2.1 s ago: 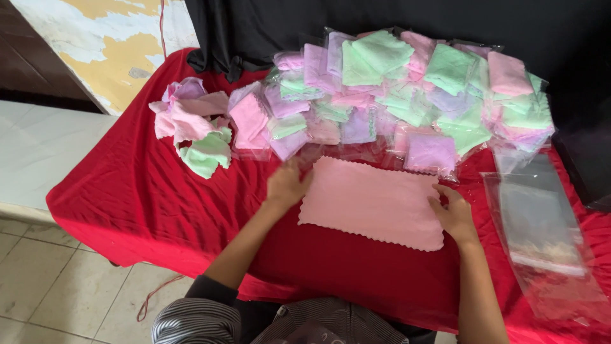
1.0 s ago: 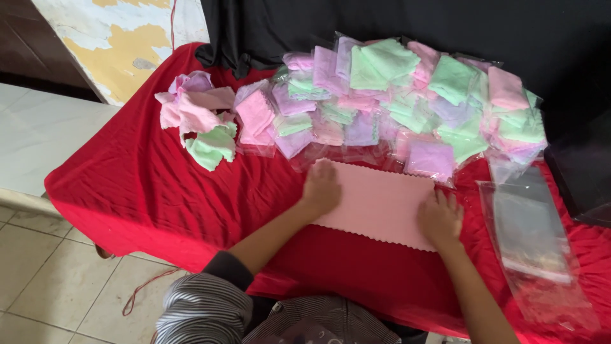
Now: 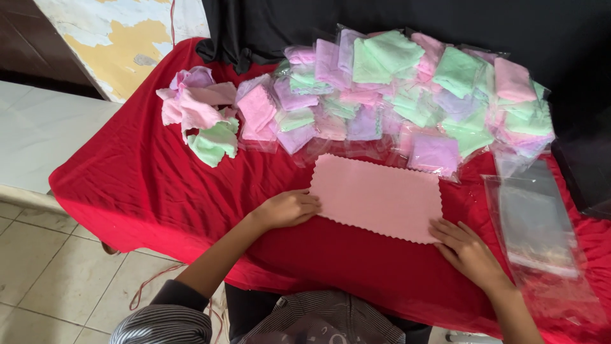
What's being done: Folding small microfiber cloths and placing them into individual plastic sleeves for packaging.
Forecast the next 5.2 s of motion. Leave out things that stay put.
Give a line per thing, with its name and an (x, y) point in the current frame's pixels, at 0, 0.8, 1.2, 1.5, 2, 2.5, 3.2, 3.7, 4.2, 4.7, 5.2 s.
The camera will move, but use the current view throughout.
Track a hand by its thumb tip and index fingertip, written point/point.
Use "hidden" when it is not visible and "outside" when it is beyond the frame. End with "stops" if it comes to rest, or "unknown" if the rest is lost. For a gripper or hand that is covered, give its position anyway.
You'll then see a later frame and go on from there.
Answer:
pink and green microfiber cloth: (376, 198) (379, 211) (375, 210) (375, 210) (375, 210) (373, 208) (393, 214) (394, 215) (391, 214) (391, 214) (371, 209)
left hand: (315, 214)/(322, 210) (320, 153)/(322, 146) (366, 195)/(372, 182) (346, 194)/(348, 177) (340, 216)/(338, 194) (324, 201)/(321, 178) (389, 211)/(394, 193) (361, 224)/(371, 181) (350, 245)/(375, 193) (357, 232)/(375, 183) (361, 210)/(364, 190)
right hand: (437, 246)/(428, 229) (465, 192)/(466, 186) (399, 192)/(397, 182) (412, 202)/(418, 185) (407, 226)/(410, 208) (394, 206)/(388, 199) (399, 191)/(394, 187) (362, 217)/(367, 198) (408, 218)/(419, 205) (419, 199)/(430, 181) (365, 189)/(368, 171)

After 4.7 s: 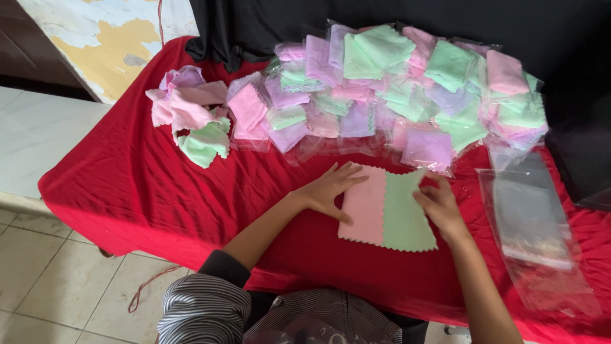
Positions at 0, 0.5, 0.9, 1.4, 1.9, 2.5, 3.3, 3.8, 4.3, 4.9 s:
pink and green microfiber cloth: (387, 209) (366, 204) (368, 204) (368, 203) (366, 203) (366, 184) (366, 183) (369, 182) (364, 193) (364, 193)
left hand: (352, 228)/(370, 179) (356, 206)/(359, 186) (357, 251)/(371, 244) (352, 194)/(354, 191) (340, 218)/(354, 215) (348, 178)/(347, 176) (359, 202)/(365, 186) (350, 176)/(348, 166) (360, 204)/(376, 194) (378, 198)/(375, 196)
right hand: (415, 193)/(426, 175) (360, 184)/(363, 166) (360, 189)/(355, 172) (370, 232)/(360, 208) (397, 222)/(382, 210) (384, 189)/(384, 189) (366, 207)/(366, 177) (387, 180)/(389, 173) (450, 190)/(462, 192) (485, 206)/(487, 205)

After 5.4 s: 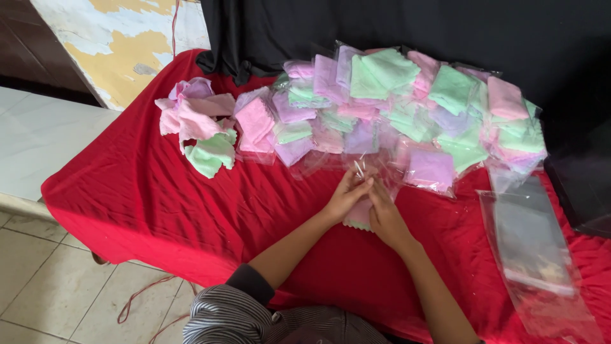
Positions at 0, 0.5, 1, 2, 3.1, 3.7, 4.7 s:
pink and green microfiber cloth: (363, 212) (363, 212) (363, 212) (377, 203) (392, 211) (384, 209) (367, 176)
clear plastic sleeve: (372, 177) (376, 172) (378, 173) (350, 164) (366, 169) (367, 176) (354, 167)
left hand: (371, 178)/(366, 162) (363, 174)/(356, 163) (356, 168)/(362, 163) (348, 164)/(347, 157) (372, 191)/(374, 184) (377, 197)/(381, 179) (359, 171)/(358, 161)
right hand: (375, 201)/(365, 177) (412, 186)/(421, 177) (399, 189)/(394, 185) (389, 202)/(416, 185) (398, 197)/(405, 183) (395, 194)/(409, 181) (385, 192)/(387, 178)

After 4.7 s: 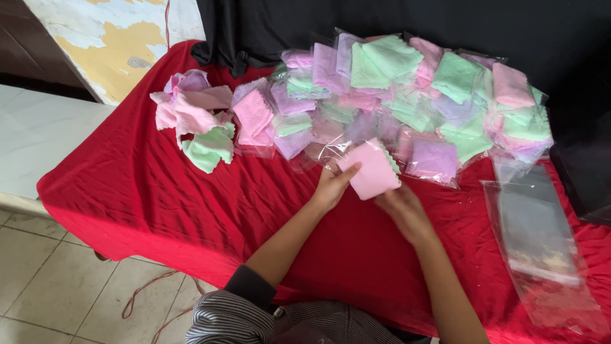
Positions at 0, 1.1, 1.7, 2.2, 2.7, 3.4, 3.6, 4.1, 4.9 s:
pink and green microfiber cloth: (369, 169) (378, 172) (377, 163) (378, 157) (385, 177) (384, 127) (399, 140) (392, 149) (389, 143)
clear plastic sleeve: (356, 161) (367, 167) (378, 167) (380, 166) (385, 183) (383, 130) (398, 142) (391, 151) (388, 145)
left hand: (361, 165)/(360, 154) (382, 197)/(381, 177) (386, 202)/(387, 186) (379, 196)/(376, 172) (376, 191)/(373, 184) (389, 141)/(385, 145) (406, 148)/(399, 156) (397, 169)/(399, 157) (221, 137)/(214, 127)
right hand: (388, 186)/(390, 171) (393, 185)/(394, 184) (415, 183)/(407, 185) (420, 180)/(430, 180) (391, 191)/(397, 186) (429, 180)/(425, 178) (428, 181)/(422, 177) (411, 195)/(415, 180) (406, 193)/(399, 183)

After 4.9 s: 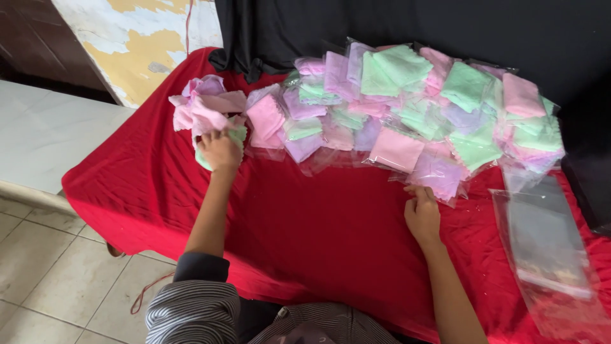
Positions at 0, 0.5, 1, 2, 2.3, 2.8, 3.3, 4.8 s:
pink and green microfiber cloth: (220, 148) (219, 149) (281, 151) (367, 203) (379, 200) (367, 208) stops
left hand: (231, 141)/(225, 130) (229, 151)/(213, 147) (288, 158)/(272, 157) (337, 202)/(342, 184) (329, 183)/(331, 168) (317, 168)/(312, 174) (326, 178)/(325, 165) (308, 244)/(323, 214)
right hand: (412, 201)/(405, 191) (408, 198)/(404, 192) (406, 197)/(402, 191) (396, 207)/(393, 196) (422, 193)/(422, 184) (450, 194)/(448, 190) (438, 195)/(440, 188) (420, 269)/(414, 246)

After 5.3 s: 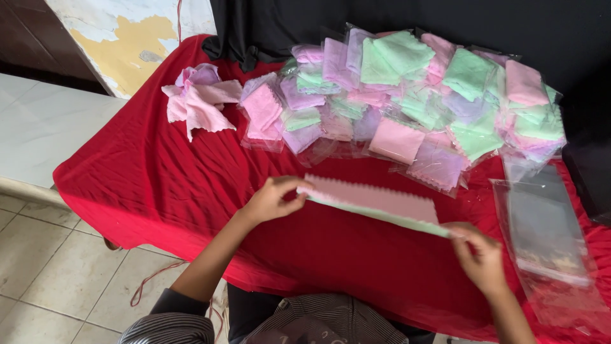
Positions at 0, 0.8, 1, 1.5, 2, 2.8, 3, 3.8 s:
pink and green microfiber cloth: (372, 205) (377, 213) (377, 213) (377, 213) (373, 212) (393, 216) stops
left hand: (305, 195)/(314, 189) (368, 206)/(373, 189) (365, 212)/(366, 188) (353, 218)/(356, 195) (323, 208)/(320, 186) (382, 207)/(391, 183) (360, 220)/(371, 186) (345, 246)/(371, 176)
right hand: (455, 237)/(449, 229) (395, 204)/(395, 192) (392, 213)/(395, 193) (380, 235)/(373, 214) (402, 211)/(398, 198) (411, 198)/(405, 189) (379, 205)/(372, 192) (423, 207)/(445, 189)

